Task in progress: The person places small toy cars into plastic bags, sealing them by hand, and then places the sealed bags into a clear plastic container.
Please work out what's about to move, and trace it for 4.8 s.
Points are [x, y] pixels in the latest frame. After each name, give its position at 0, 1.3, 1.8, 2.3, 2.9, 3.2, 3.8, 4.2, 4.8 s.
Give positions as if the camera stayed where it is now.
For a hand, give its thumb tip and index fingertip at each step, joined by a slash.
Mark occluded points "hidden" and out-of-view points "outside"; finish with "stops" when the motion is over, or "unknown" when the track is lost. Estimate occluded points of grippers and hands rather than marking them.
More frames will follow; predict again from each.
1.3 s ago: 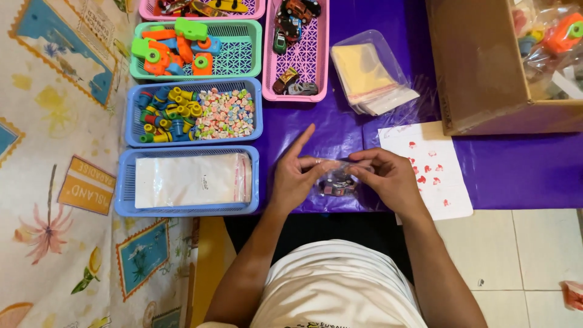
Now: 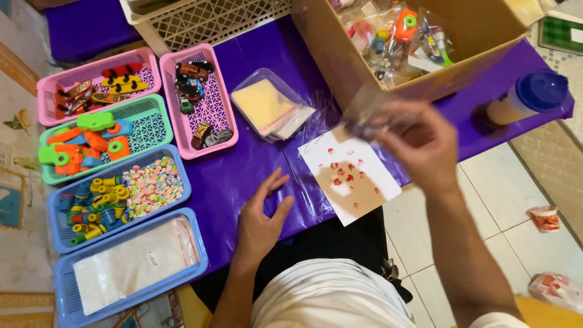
dark toy car in a clear bag: [366, 126] [384, 64] stops
small empty clear plastic bag: hidden hidden hidden [277, 118] [281, 171] [274, 177] [261, 181] [265, 189] [264, 188]
left hand: [292, 199]/[280, 168] [271, 130]/[267, 124] [269, 120]/[269, 120] [261, 114]/[263, 115] [254, 163]/[252, 154] [252, 179]/[249, 168] [252, 194]/[237, 175] [254, 202]/[242, 182] [265, 209]/[258, 187]
right hand: [373, 135]/[386, 102] [294, 118]/[287, 124] [287, 132]/[279, 123] [282, 122]/[281, 119] [280, 140]/[276, 133] [275, 162]/[272, 151] [268, 191]/[265, 184] [276, 197]/[268, 191] [280, 201]/[269, 195]

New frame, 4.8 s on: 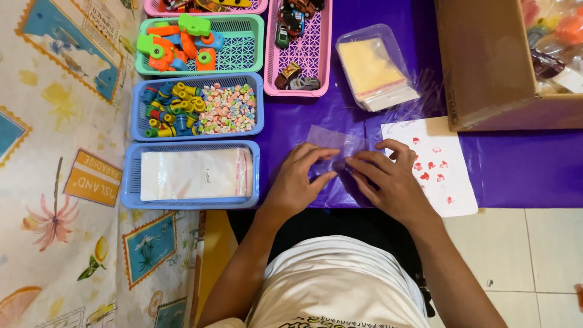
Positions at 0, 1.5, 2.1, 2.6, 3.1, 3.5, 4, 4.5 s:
small empty clear plastic bag: [335, 153] [327, 154] [316, 148] [294, 156] stops
green toy camera with orange lens: [194, 26] [194, 26] [194, 26] [194, 26] [194, 26] [191, 25] [224, 32] [323, 137]
left hand: [335, 175]/[339, 151] [325, 165]/[323, 162] [318, 169]/[315, 161] [291, 160]/[286, 147] [229, 135]/[219, 121] [218, 138]/[224, 122] [227, 137]/[234, 131] [244, 141]/[246, 125]
right hand: [353, 173]/[345, 162] [343, 178]/[334, 163] [345, 180]/[335, 173] [287, 121]/[277, 116] [203, 48]/[193, 33] [190, 43]/[175, 12] [216, 34]/[212, 24] [320, 148]/[326, 112]

